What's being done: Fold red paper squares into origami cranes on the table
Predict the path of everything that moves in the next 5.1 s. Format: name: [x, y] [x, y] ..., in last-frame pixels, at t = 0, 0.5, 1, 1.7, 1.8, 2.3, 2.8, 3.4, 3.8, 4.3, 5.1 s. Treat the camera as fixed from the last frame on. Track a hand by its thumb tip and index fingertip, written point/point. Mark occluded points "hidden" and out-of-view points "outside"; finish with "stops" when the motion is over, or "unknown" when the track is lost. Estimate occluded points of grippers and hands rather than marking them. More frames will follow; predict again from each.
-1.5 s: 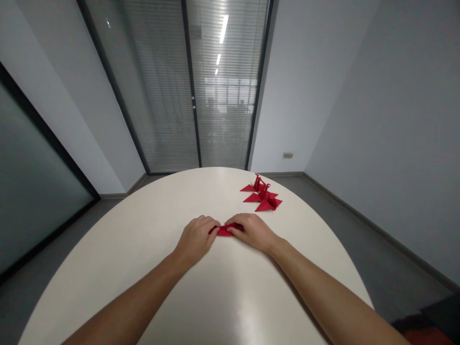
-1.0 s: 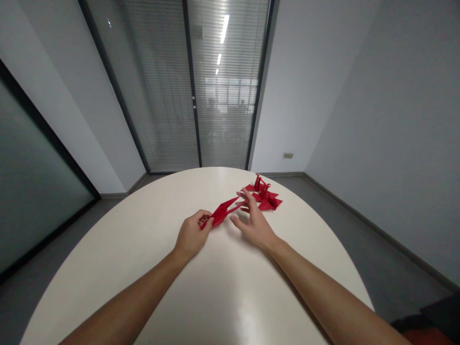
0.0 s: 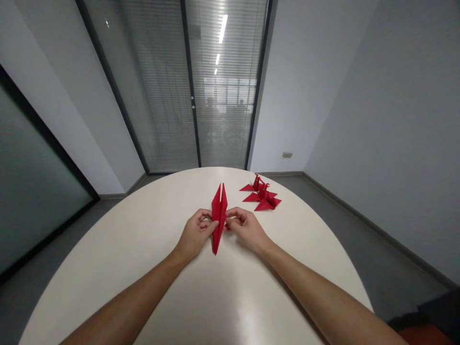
red origami paper crane: [218, 217] [218, 215] [221, 220] [224, 230] stops
left hand: [220, 221]/[214, 218] [220, 223]/[214, 219] [221, 224]/[215, 215] [217, 233]/[224, 230] [217, 232]/[224, 229] [217, 230]/[221, 230] [216, 230]/[220, 230] [211, 226]/[216, 219] [215, 227]/[220, 221] [219, 233]/[222, 231] [214, 232]/[222, 224]
right hand: [224, 222]/[226, 218] [220, 223]/[221, 220] [224, 219]/[229, 213] [234, 227]/[227, 225] [234, 227]/[225, 223] [226, 234]/[226, 227] [227, 240]/[230, 230] [233, 241]/[228, 228] [230, 231]/[230, 229] [228, 234]/[224, 227] [233, 233]/[219, 224]

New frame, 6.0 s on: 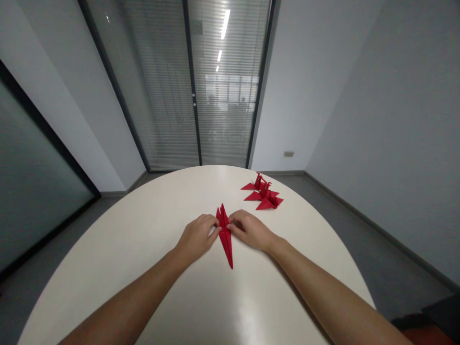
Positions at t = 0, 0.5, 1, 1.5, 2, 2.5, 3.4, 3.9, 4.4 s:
red origami paper crane: [225, 232] [225, 232] [224, 231] [224, 227] [225, 222] [223, 225] [227, 234] [225, 229] [226, 222]
left hand: [218, 228]/[219, 229] [220, 228]/[222, 225] [217, 230]/[222, 227] [216, 224]/[220, 223] [220, 229]/[224, 217] [215, 221]/[219, 219] [220, 227]/[222, 226] [219, 223]/[221, 215] [220, 232]/[224, 233]
right hand: [229, 226]/[229, 227] [230, 226]/[227, 225] [231, 227]/[224, 225] [230, 230]/[223, 221] [230, 221]/[228, 221] [227, 220]/[224, 219] [231, 223]/[226, 225] [226, 226]/[226, 213] [231, 224]/[223, 224]

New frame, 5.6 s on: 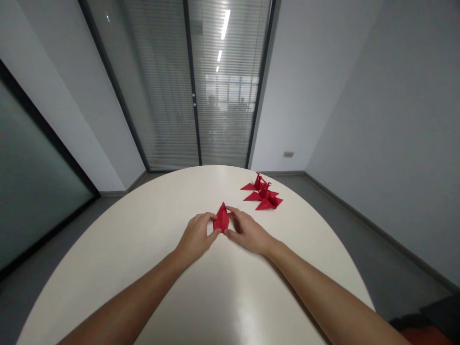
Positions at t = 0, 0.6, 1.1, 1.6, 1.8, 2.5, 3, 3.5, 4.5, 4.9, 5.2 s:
left hand: [218, 228]/[218, 220] [218, 224]/[221, 222] [218, 221]/[220, 220] [223, 223]/[219, 221] [223, 223]/[219, 221] [221, 222]/[219, 219] [217, 218]/[216, 212] [218, 222]/[217, 217] stops
right hand: [227, 231]/[223, 207] [229, 225]/[224, 207] [228, 221]/[225, 205] [226, 219]/[228, 209] [226, 219]/[230, 210] [221, 231]/[221, 209] [225, 221]/[221, 210] [227, 221]/[228, 215] [226, 226]/[224, 221] [225, 225]/[227, 214] [226, 225]/[224, 213]

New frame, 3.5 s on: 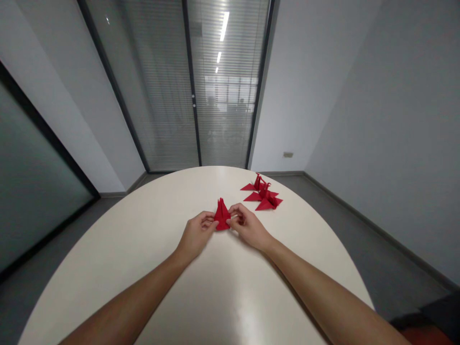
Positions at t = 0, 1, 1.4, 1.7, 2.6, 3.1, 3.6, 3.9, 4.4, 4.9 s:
red origami paper crane: [222, 218] [223, 224] [223, 220] [224, 218] [224, 226] [224, 231] stops
left hand: [219, 222]/[217, 218] [216, 227]/[221, 224] [220, 226]/[219, 219] [219, 225]/[222, 218] [221, 222]/[224, 221] [220, 229]/[224, 228] stops
right hand: [227, 222]/[228, 215] [227, 227]/[224, 222] [225, 225]/[227, 214] [226, 225]/[224, 213] [225, 220]/[225, 225] [228, 220]/[227, 208] [228, 218]/[229, 218] [229, 217]/[229, 214] [229, 215]/[227, 214] [227, 219]/[222, 217]

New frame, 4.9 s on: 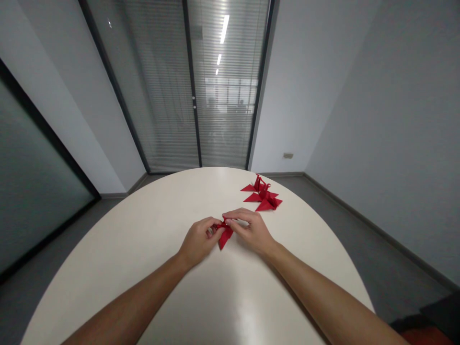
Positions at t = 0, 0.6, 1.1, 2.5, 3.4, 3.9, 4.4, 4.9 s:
red origami paper crane: [226, 232] [225, 231] [224, 231] [225, 230] [223, 223] [223, 221] [222, 221] [254, 196]
left hand: [222, 229]/[225, 228] [221, 229]/[225, 230] [221, 229]/[224, 229] [218, 231]/[223, 219] [219, 224]/[216, 222] [219, 223]/[213, 217] [218, 221]/[213, 218] [210, 221]/[210, 217]
right hand: [227, 220]/[222, 218] [227, 220]/[221, 220] [227, 222]/[223, 220] [229, 227]/[225, 220] [229, 223]/[229, 208] [228, 224]/[228, 207] [228, 229]/[231, 215] [260, 206]/[266, 200]

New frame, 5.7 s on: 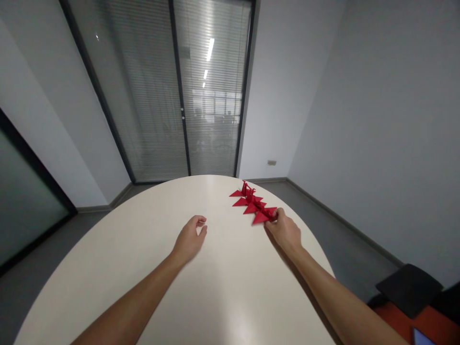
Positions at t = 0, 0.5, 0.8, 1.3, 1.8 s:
right hand: [269, 221]/[273, 217] [270, 224]/[276, 218] [235, 216]/[232, 208] [213, 229]/[214, 214] [213, 229]/[214, 214]

